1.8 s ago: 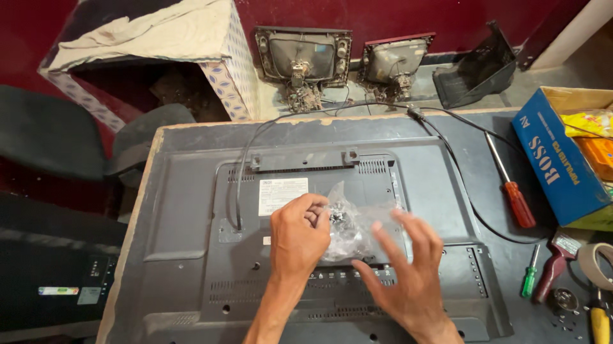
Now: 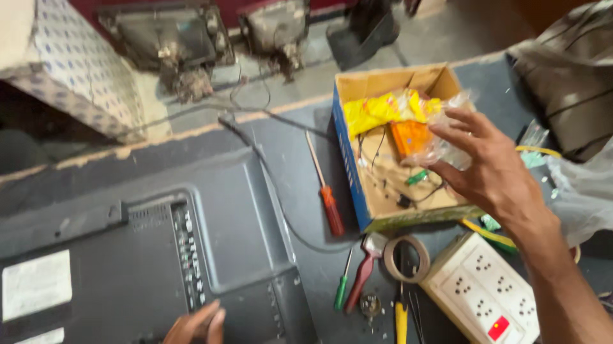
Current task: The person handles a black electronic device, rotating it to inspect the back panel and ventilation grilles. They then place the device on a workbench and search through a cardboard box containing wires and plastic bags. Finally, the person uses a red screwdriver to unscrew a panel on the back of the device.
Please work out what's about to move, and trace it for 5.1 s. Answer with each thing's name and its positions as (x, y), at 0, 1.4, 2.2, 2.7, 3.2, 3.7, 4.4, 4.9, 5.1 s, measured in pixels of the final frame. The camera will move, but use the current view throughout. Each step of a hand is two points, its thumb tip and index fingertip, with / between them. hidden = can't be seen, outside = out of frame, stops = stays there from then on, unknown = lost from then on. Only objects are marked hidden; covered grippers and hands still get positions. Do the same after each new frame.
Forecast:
clear plastic bag of screws: (446, 136) (432, 106) stops
left hand: (218, 320)/(212, 310) (370, 256)/(378, 229) (363, 256)/(379, 231) (362, 259)/(378, 231) (363, 258)/(377, 229) (365, 257)/(375, 232) (364, 256)/(375, 227) (368, 257)/(369, 235) (366, 261)/(372, 229)
right hand: (427, 175)/(430, 133) (411, 195)/(399, 193) (388, 191)/(382, 189) (382, 199)/(374, 196) (380, 173)/(373, 173) (363, 193)/(361, 189) (371, 202)/(367, 203) (368, 219)/(365, 216) (367, 195)/(364, 193)

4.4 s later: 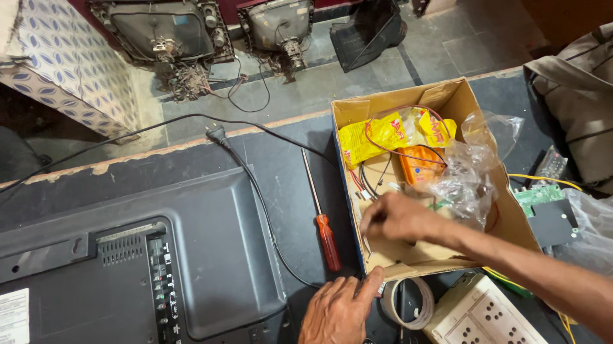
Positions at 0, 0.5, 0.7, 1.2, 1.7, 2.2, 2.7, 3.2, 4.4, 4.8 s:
yellow plastic packet: (395, 133) (395, 133) (395, 133) (396, 134) (402, 139) (418, 134) stops
left hand: (360, 299)/(374, 267) (365, 298)/(367, 273) (363, 303)/(371, 267) (366, 297)/(372, 267) (366, 295)/(374, 262) (366, 294)/(373, 262) (365, 295)/(372, 265) (364, 290)/(378, 255) outside outside
right hand: (370, 232)/(366, 232) (367, 252)/(364, 247) (367, 225)/(363, 222) (374, 169)/(367, 154) (413, 150)/(418, 155) (371, 159)/(373, 159) (375, 166)/(378, 164) (360, 144)/(356, 144) outside outside

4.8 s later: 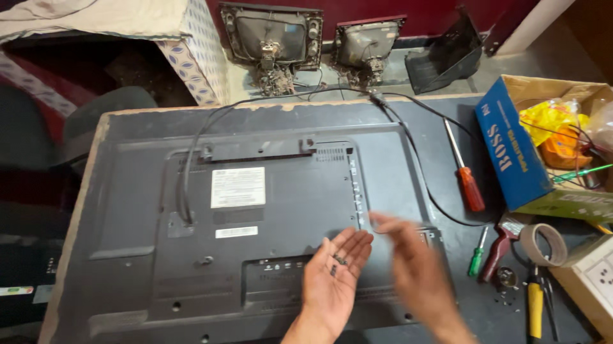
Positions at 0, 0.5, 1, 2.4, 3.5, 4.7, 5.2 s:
red-handled screwdriver: (464, 172) (462, 173) (463, 176) (426, 230) (408, 230) (442, 215) (290, 191)
handful of small black screws: (338, 263) (310, 260) (299, 253) hidden hidden hidden hidden
small black screw: hidden hidden hidden (316, 212) (314, 218) (331, 208) (151, 221)
left hand: (325, 238)/(352, 232) (294, 241)/(329, 221) (290, 233)/(310, 219) (303, 211)/(314, 216) (304, 212)/(310, 216) (297, 203)/(287, 186) (209, 244)/(202, 233)
right hand: (401, 244)/(386, 226) (455, 186)/(464, 174) (466, 177)/(477, 179) (467, 238)/(523, 225) (438, 240)/(488, 204) (459, 216)/(458, 205) (271, 199)/(287, 158)

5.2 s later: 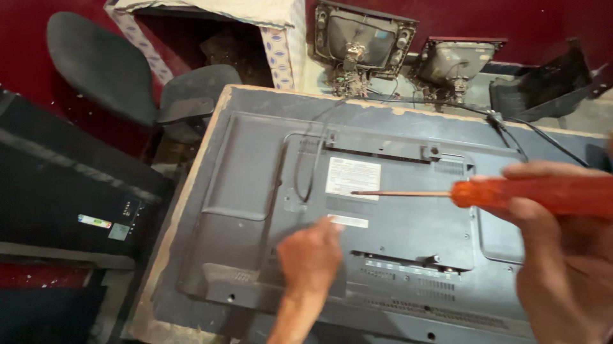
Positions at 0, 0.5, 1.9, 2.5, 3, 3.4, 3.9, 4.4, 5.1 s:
red-handled screwdriver: (465, 194) (308, 173) (265, 157) (264, 157) (262, 158) (263, 160) (265, 160) (261, 167) (263, 181)
small black screw: (354, 192) (254, 199) (247, 203) (247, 206) (247, 209) (247, 210) (251, 209) (249, 216) (249, 230)
left hand: (338, 226)/(330, 214) (294, 210)/(272, 197) (293, 212)/(281, 191) (294, 213)/(273, 189) stops
right hand: (520, 197)/(550, 161) (322, 166)/(334, 117) (273, 152)/(246, 102) (254, 160)/(245, 102) (253, 163)/(244, 109) (259, 165)/(250, 109) (261, 164)/(256, 107) (259, 175)/(253, 120) (255, 179)/(250, 126)

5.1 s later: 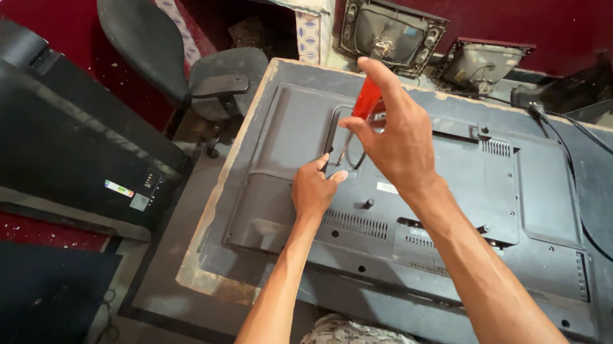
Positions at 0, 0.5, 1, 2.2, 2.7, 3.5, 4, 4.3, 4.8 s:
red-handled screwdriver: (358, 117) (362, 120) (362, 118) (397, 136) (399, 122) (412, 124) (414, 123) (413, 125) (348, 95)
handful of small black screws: hidden hidden hidden (302, 190) (316, 178) hidden hidden hidden hidden
small black screw: hidden hidden hidden hidden hidden (329, 166) (327, 166) (328, 167) (294, 165)
left hand: (346, 175)/(325, 154) (346, 176)/(325, 154) (345, 176)/(324, 156) (284, 173)/(304, 160) (299, 159)/(319, 144) (322, 170)/(326, 165) (322, 170)/(326, 163) (322, 170)/(326, 165) (291, 170)/(294, 164)
right hand: (344, 119)/(364, 57) (344, 122)/(370, 61) (347, 123)/(372, 62) (400, 134)/(466, 78) (403, 121)/(468, 64) (423, 116)/(443, 94) (426, 112)/(440, 92) (425, 116)/(437, 97) (352, 100)/(403, 24)

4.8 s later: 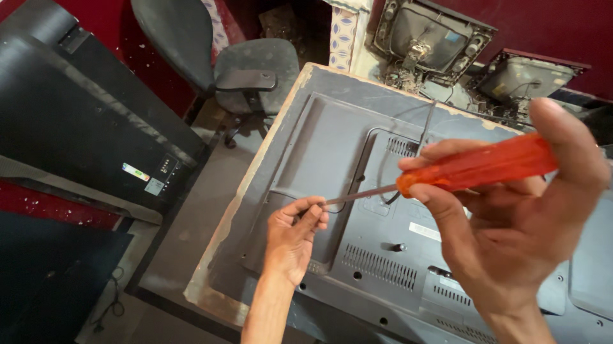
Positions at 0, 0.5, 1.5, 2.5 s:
red-handled screwdriver: (420, 182) (364, 173) (374, 174) (349, 190)
small black screw: (322, 203) (302, 202) (312, 205) (292, 208)
left hand: (318, 209)/(322, 201) (297, 206)/(301, 198) (304, 209)/(310, 202) (308, 222)/(298, 197)
right hand: (419, 179)/(527, 122) (370, 173)/(436, 102) (376, 173)/(452, 106) (351, 192)/(389, 141)

